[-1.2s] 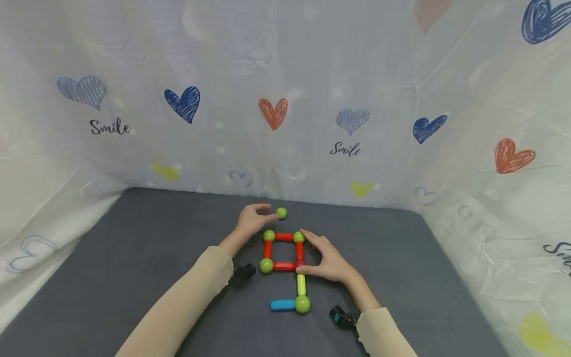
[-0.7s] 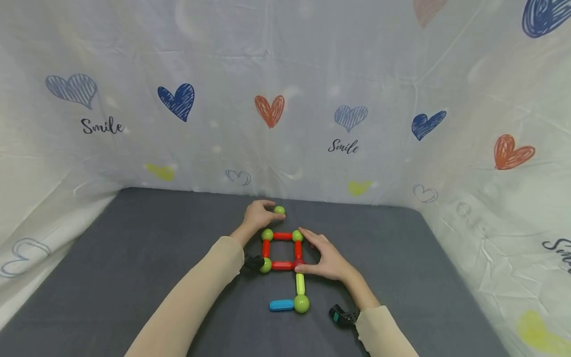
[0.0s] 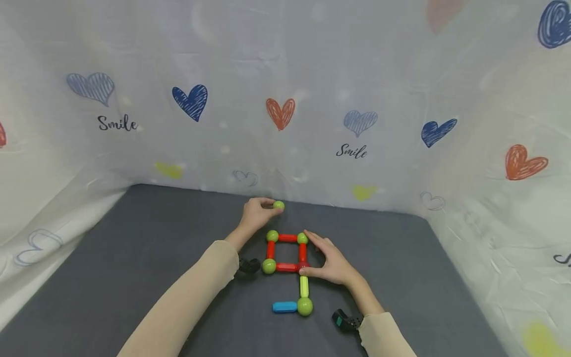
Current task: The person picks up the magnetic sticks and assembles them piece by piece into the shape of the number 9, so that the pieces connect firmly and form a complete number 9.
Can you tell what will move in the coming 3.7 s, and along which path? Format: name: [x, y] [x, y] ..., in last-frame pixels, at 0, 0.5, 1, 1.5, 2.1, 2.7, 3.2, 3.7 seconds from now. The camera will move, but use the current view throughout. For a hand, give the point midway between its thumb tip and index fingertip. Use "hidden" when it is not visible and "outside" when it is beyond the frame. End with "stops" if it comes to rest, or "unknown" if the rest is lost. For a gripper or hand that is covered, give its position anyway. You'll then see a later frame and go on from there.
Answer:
green magnetic ball: [279, 206] [259, 240] [259, 298] [261, 304] [261, 303] [261, 304] stops
left hand: [277, 207] [259, 243] [260, 300] [262, 306] stops
right hand: [300, 250] [301, 251] [301, 251] [302, 244] [286, 304] stops

